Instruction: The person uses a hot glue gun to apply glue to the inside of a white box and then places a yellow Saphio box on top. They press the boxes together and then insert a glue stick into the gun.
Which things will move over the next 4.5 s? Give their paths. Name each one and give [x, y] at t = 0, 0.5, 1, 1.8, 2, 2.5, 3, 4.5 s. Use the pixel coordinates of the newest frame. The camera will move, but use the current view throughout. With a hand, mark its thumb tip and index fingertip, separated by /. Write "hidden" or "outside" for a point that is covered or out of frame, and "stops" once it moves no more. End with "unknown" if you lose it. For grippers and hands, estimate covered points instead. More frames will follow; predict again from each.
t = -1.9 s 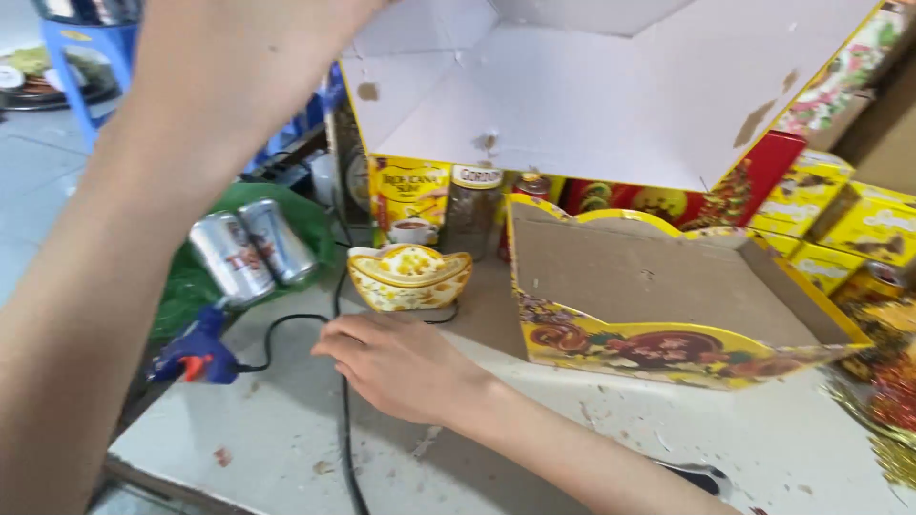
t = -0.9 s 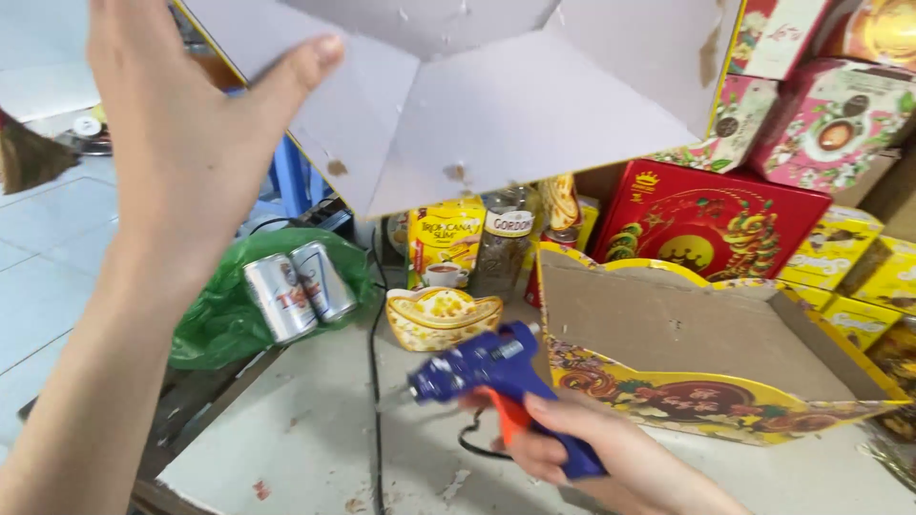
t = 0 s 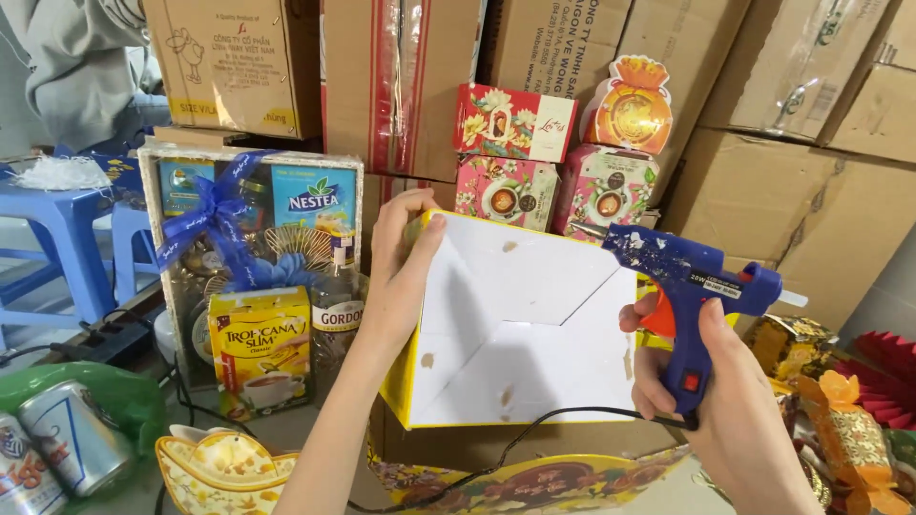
large yellow Sapie box with white bottom: [508, 322] [503, 341] [493, 338] [493, 336] [495, 340] [493, 330] [495, 330] [500, 336]
blue hot glue gun: [690, 283] [553, 332] [548, 333] [576, 338] [564, 350] [547, 357] [537, 365] [528, 408]
left hand: [437, 222]/[440, 214] [407, 226]/[443, 230] [403, 228]/[438, 228] [404, 229]/[441, 230] [406, 229]/[440, 228] [410, 231]/[444, 230] [410, 235]/[448, 236] [411, 235]/[451, 239]
right hand: [708, 302]/[632, 305] [572, 347]/[524, 385] [564, 349]/[536, 397] [683, 357]/[552, 385] [668, 351]/[558, 403] [637, 359]/[544, 411] [621, 368]/[531, 418] [596, 404]/[504, 426]

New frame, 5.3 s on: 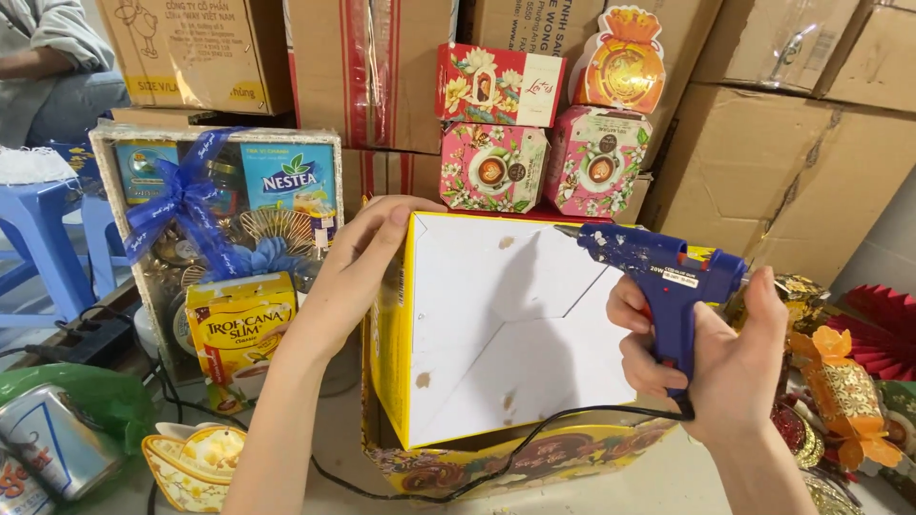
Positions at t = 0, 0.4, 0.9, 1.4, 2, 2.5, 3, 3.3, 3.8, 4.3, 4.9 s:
large yellow Sapie box with white bottom: [508, 325] [511, 326] [510, 317] stops
blue hot glue gun: [666, 275] [661, 272] [698, 267] [717, 285] [714, 281] [678, 361] [642, 382] [634, 375] [637, 374] [638, 393] [646, 433]
right hand: [764, 270]/[649, 323] [741, 270]/[641, 322] [772, 248]/[666, 304] [764, 253]/[707, 330] [766, 249]/[701, 320] [739, 325]/[654, 394] [657, 355]/[632, 433] [655, 354]/[628, 421] [667, 364]/[634, 421] [678, 387]/[629, 422] [703, 451]/[615, 453]

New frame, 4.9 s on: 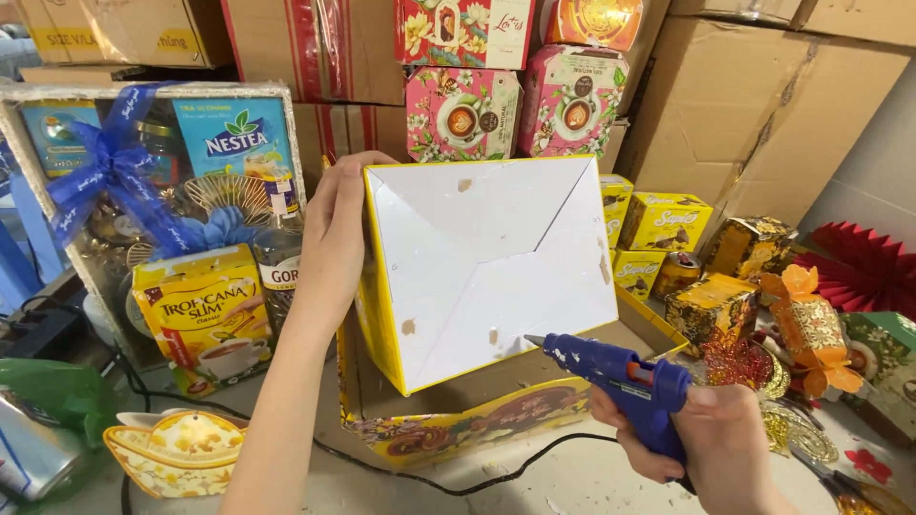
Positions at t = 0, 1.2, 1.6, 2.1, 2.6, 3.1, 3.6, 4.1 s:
large yellow Sapie box with white bottom: [484, 269] [482, 269] [488, 267] [486, 266] [512, 265] [509, 258] [507, 291] [511, 299]
blue hot glue gun: [627, 383] [684, 397] [726, 460] [718, 455] stops
left hand: [351, 162]/[396, 171] [344, 162]/[392, 171] [353, 162]/[397, 171] [346, 163]/[364, 154] [396, 174]/[376, 164] [420, 315]/[371, 129] [416, 340]/[441, 216] [414, 356]/[445, 248]
right hand: [683, 396]/[596, 403] [720, 405]/[634, 379] [675, 464]/[696, 489] [685, 372]/[715, 357] [689, 178]/[616, 192] [620, 258]/[606, 217] [609, 303]/[610, 226] [626, 241]/[585, 233]

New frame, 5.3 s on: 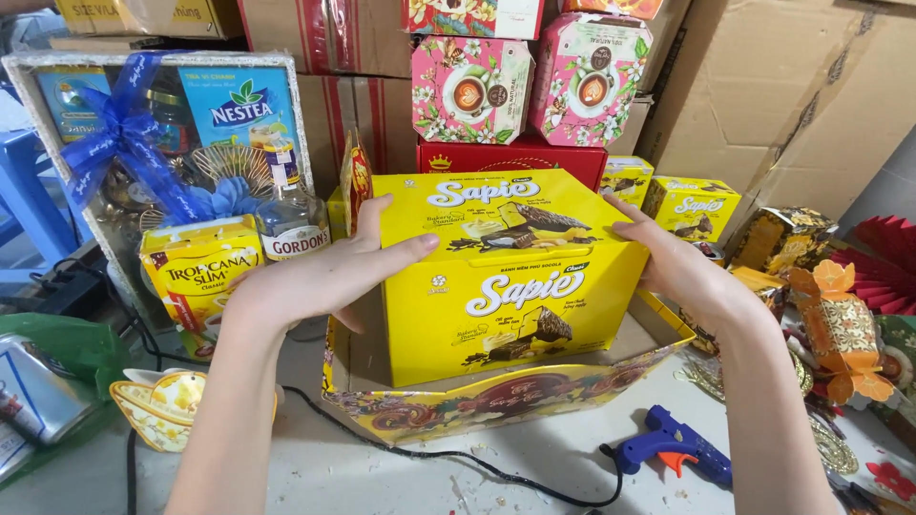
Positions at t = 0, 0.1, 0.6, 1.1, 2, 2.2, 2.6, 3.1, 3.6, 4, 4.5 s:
right hand: [620, 225]/[597, 209] [623, 217]/[608, 190] [608, 217]/[589, 229] [568, 243]/[558, 239] [493, 278]/[481, 240] [493, 277]/[479, 231] [497, 255]/[489, 247] [503, 238]/[513, 238] [598, 165]/[609, 173] [503, 270]/[481, 223] [505, 352]/[496, 313]

